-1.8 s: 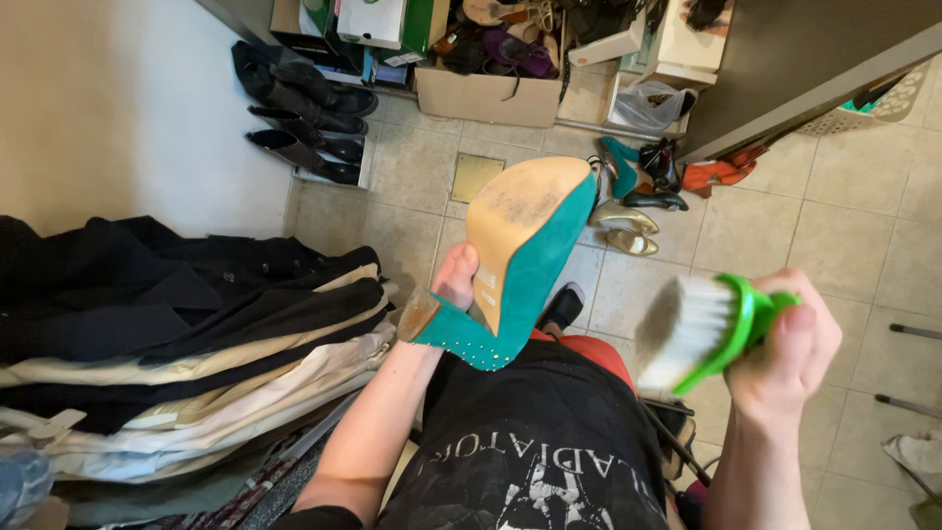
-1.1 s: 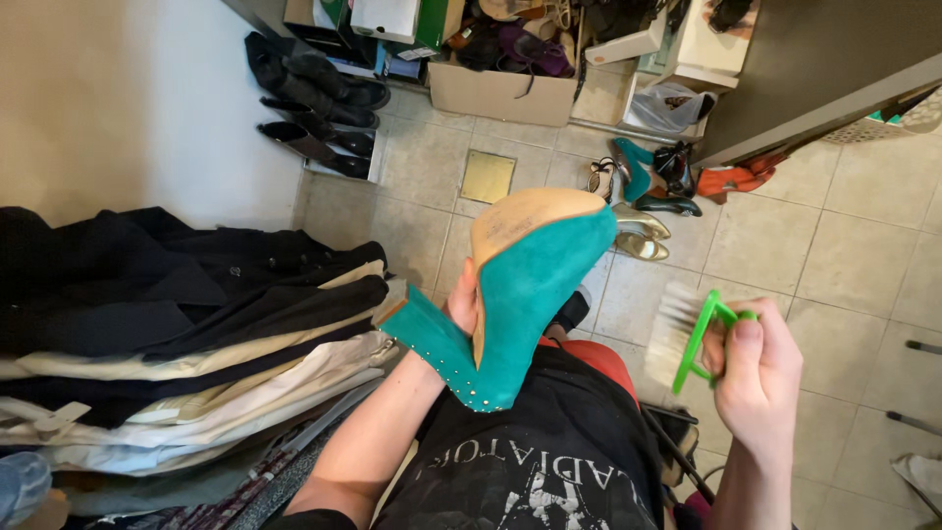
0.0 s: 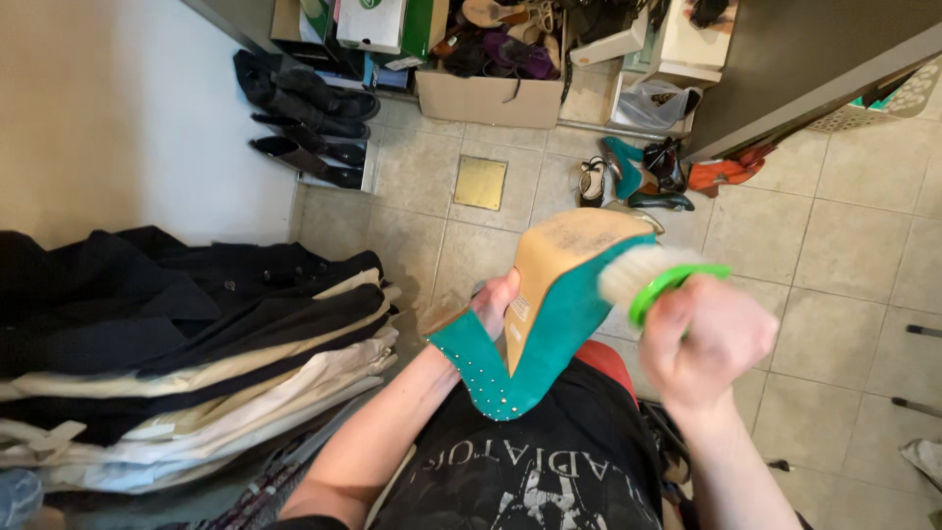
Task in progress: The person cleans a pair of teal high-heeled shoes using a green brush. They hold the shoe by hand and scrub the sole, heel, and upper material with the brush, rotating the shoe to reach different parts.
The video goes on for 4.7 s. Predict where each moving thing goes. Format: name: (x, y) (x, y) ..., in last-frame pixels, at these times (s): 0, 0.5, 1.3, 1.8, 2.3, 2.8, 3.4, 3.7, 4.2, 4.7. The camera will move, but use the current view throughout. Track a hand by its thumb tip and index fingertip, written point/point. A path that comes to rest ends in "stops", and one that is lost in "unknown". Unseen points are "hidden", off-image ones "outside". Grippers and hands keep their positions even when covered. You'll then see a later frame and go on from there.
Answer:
teal studded high-heeled shoe: (545, 309) (538, 311) (544, 293) (546, 254) (528, 225) (529, 239) (523, 234) (526, 232) (528, 236) (532, 228)
green scrub brush with white bristles: (655, 286) (705, 256) (659, 273) (674, 332) (689, 335) (629, 266) (624, 257) (617, 278) (633, 259) (593, 301)
left hand: (521, 288)/(560, 297) (514, 284)/(530, 321) (529, 271)/(541, 283) (528, 300)/(525, 255) (539, 281)/(527, 237) (561, 282)/(565, 268) (545, 283)/(556, 276) (537, 274)/(549, 274) (546, 280)/(545, 292) (543, 270)/(544, 278)
right hand: (684, 295)/(680, 336) (746, 249)/(716, 275) (676, 269)/(683, 300) (714, 290)/(703, 336) (734, 319)/(713, 339) (652, 269)/(650, 274) (614, 276)/(628, 287) (610, 289)/(627, 299) (617, 270)/(640, 288) (594, 298)/(614, 313)

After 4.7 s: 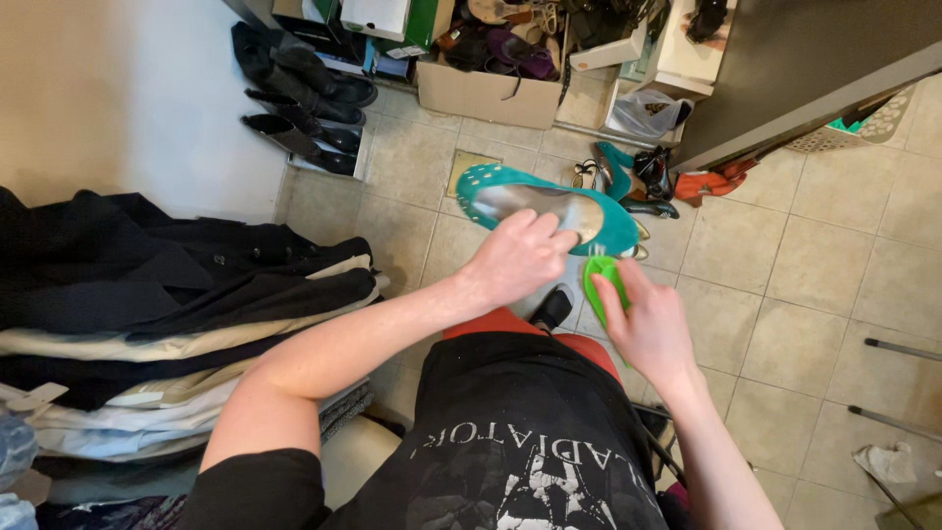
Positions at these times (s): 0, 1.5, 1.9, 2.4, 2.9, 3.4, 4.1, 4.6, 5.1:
teal studded high-heeled shoe: (548, 211) (543, 218) (549, 225) (552, 228) (547, 235) (549, 237) (545, 237) (562, 226) (558, 218)
green scrub brush with white bristles: (602, 286) (649, 253) (631, 261) (639, 261) (628, 271) (646, 255) (627, 272) (617, 267) (590, 276)
left hand: (555, 253)/(555, 261) (560, 252)/(553, 260) (567, 260)/(571, 254) (570, 264)/(578, 254) (567, 269)/(573, 264) (566, 274)/(573, 266) (558, 271)/(569, 266) (570, 256)/(572, 252) (568, 251)/(569, 256)
right hand: (603, 283)/(621, 298) (679, 241)/(674, 262) (655, 251)/(656, 270) (662, 253)/(663, 271) (659, 255)/(658, 279) (679, 240)/(672, 267) (665, 253)/(658, 280) (658, 253)/(646, 276) (638, 263)/(627, 281)

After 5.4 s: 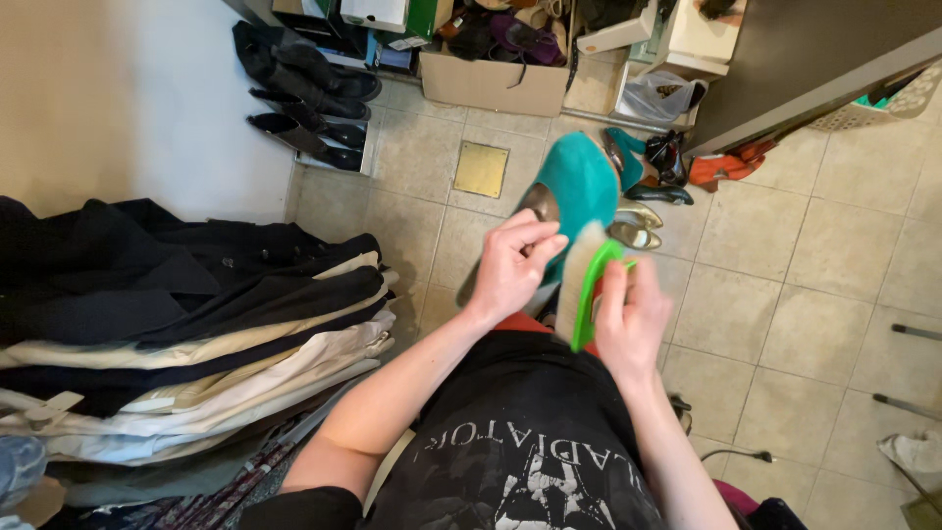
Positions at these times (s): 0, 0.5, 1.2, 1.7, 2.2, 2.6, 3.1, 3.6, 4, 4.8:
teal studded high-heeled shoe: (553, 213) (557, 221) (530, 237) (521, 238) (513, 221) (532, 224) (527, 224) (513, 240) (512, 246) (516, 238)
green scrub brush with white bristles: (589, 284) (624, 278) (605, 284) (614, 276) (601, 323) (635, 309) (612, 295) (600, 278) (611, 270) (617, 263)
left hand: (566, 245)/(565, 251) (566, 251)/(566, 259) (552, 267)/(563, 265) (534, 271)/(550, 263) (520, 251)/(535, 249) (547, 250)/(533, 256) (550, 249)/(536, 256) (555, 271)/(548, 273) (545, 274)/(546, 278) (542, 268)/(553, 275)
right hand: (627, 268)/(618, 286) (660, 267)/(651, 285) (639, 266)/(638, 287) (640, 251)/(644, 277) (616, 285)/(622, 312) (694, 276)/(658, 310) (655, 268)/(638, 304) (619, 261)/(623, 293) (627, 252)/(628, 289) (644, 246)/(634, 283)

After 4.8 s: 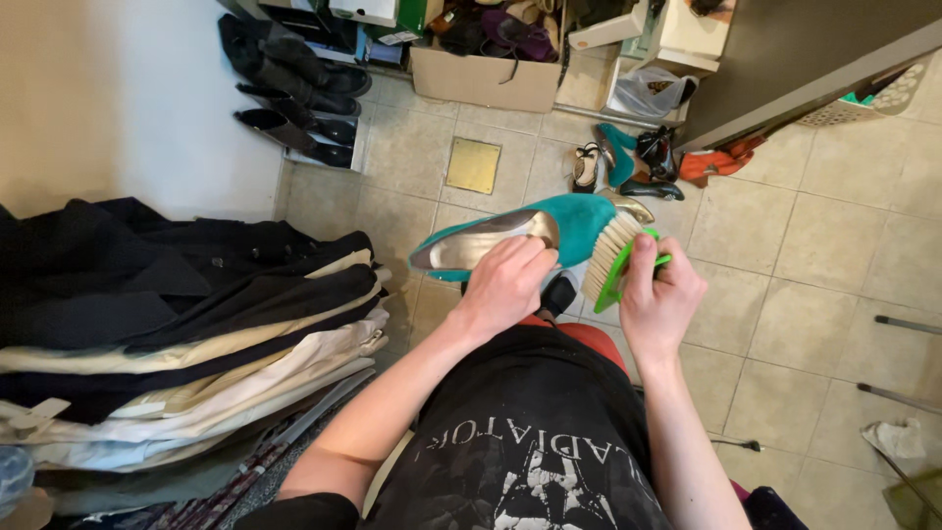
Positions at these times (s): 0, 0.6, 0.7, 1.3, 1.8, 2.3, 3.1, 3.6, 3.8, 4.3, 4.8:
teal studded high-heeled shoe: (515, 237) (507, 241) (507, 240) (511, 219) (530, 219) (527, 240) (508, 192) (484, 187) (488, 193) (502, 196) (509, 186)
green scrub brush with white bristles: (617, 262) (615, 275) (616, 278) (624, 319) (631, 306) (618, 267) (666, 318) (617, 310) (604, 316) (612, 288) (555, 317)
left hand: (542, 267)/(552, 274) (529, 274)/(540, 279) (531, 275)/(543, 279) (533, 249)/(524, 257) (539, 247)/(530, 266) (562, 266)/(553, 274) (484, 208)/(493, 215) (455, 207)/(462, 212) (456, 215)/(467, 215) (477, 214)/(484, 220) (493, 220)/(500, 225)
right hand: (644, 246)/(634, 283) (637, 252)/(634, 291) (634, 252)/(632, 290) (640, 283)/(639, 321) (680, 288)/(647, 328) (657, 260)/(632, 301) (729, 296)/(692, 330) (598, 303)/(626, 324) (600, 284)/(621, 312) (670, 299)/(632, 322) (609, 292)/(586, 337)

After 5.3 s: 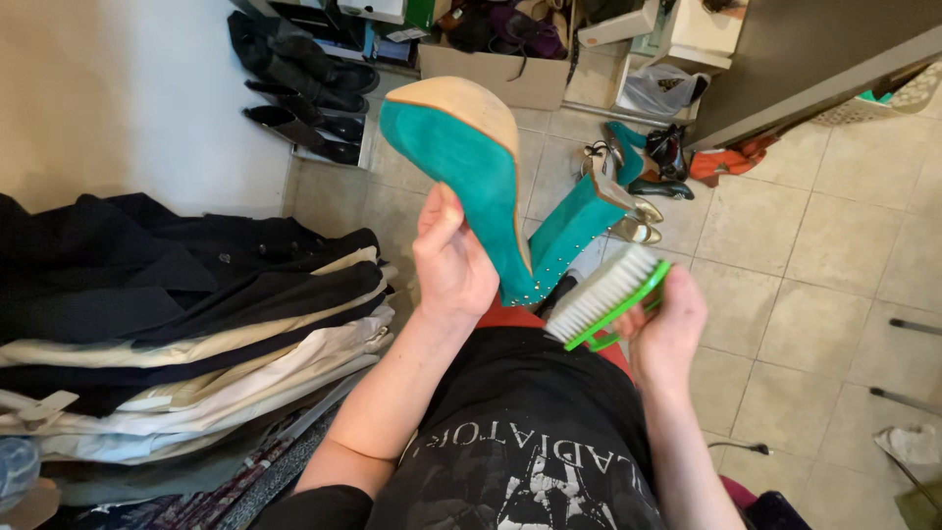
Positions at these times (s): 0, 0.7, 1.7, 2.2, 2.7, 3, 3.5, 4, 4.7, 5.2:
teal studded high-heeled shoe: (492, 188) (502, 206) (505, 224) (529, 265) (523, 269) (557, 328) (560, 350) (554, 344) (565, 279) (526, 275)
green scrub brush with white bristles: (608, 299) (588, 334) (752, 353) (651, 302) (704, 310) (682, 336) (654, 327) (651, 297) (673, 332) (637, 310)
left hand: (458, 198)/(468, 201) (461, 198)/(473, 184) (467, 253)/(492, 248) (536, 314)/(490, 306) (585, 375)/(532, 340) (547, 450)/(512, 373) (501, 494)/(498, 409) (450, 402)/(496, 359) (511, 355)/(512, 310) (473, 331)/(480, 298)
right hand: (680, 274)/(651, 301) (627, 301)/(620, 340) (834, 383)/(792, 356) (703, 301)/(685, 331) (751, 291)/(768, 359) (730, 357)/(740, 391) (719, 381)/(707, 391) (713, 327)/(682, 361) (772, 340)/(716, 385) (672, 303)/(673, 328)

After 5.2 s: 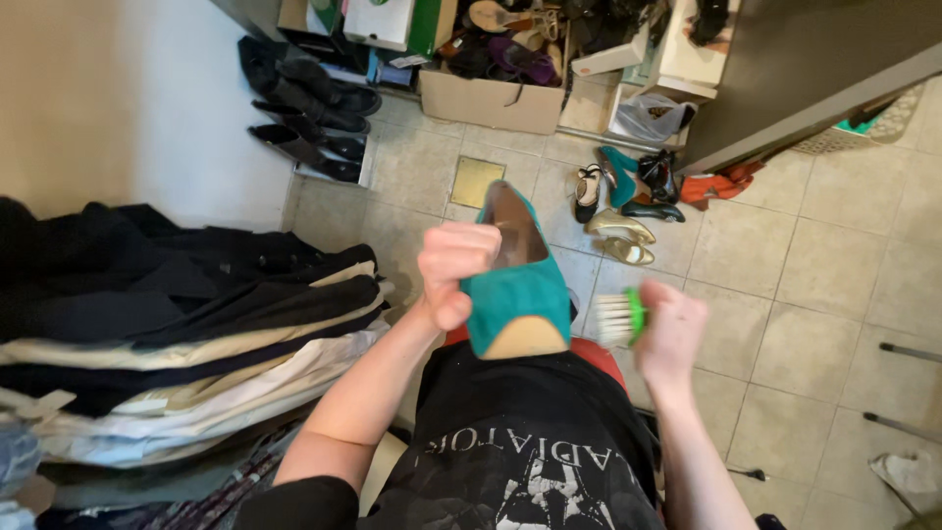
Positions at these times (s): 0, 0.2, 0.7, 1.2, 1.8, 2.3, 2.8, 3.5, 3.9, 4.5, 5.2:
teal studded high-heeled shoe: (515, 277) (471, 294) (518, 288) (525, 292) (528, 281) (525, 295) (518, 281) (492, 260) (505, 266) (505, 274) (486, 275)
green scrub brush with white bristles: (623, 317) (653, 323) (675, 337) (669, 330) (592, 309) (597, 309) (590, 297) (676, 335) (664, 323) (581, 305) (587, 289)
left hand: (464, 327)/(472, 301) (449, 272)/(453, 263) (487, 230)/(485, 261) (481, 250)/(505, 265) (490, 257)/(485, 268) (488, 250)/(510, 260) (516, 253)/(506, 265) (474, 232)/(472, 256) (446, 217)/(472, 214) (463, 223)/(486, 238) (463, 227)/(475, 250)
right hand: (655, 309)/(657, 334) (689, 305)/(689, 317) (710, 319)/(709, 330) (706, 314)/(695, 336) (636, 326)/(629, 334) (634, 301)/(630, 321) (614, 295)/(622, 314) (735, 302)/(715, 352) (741, 352)/(704, 346) (601, 341)/(615, 335) (600, 285)/(614, 305)

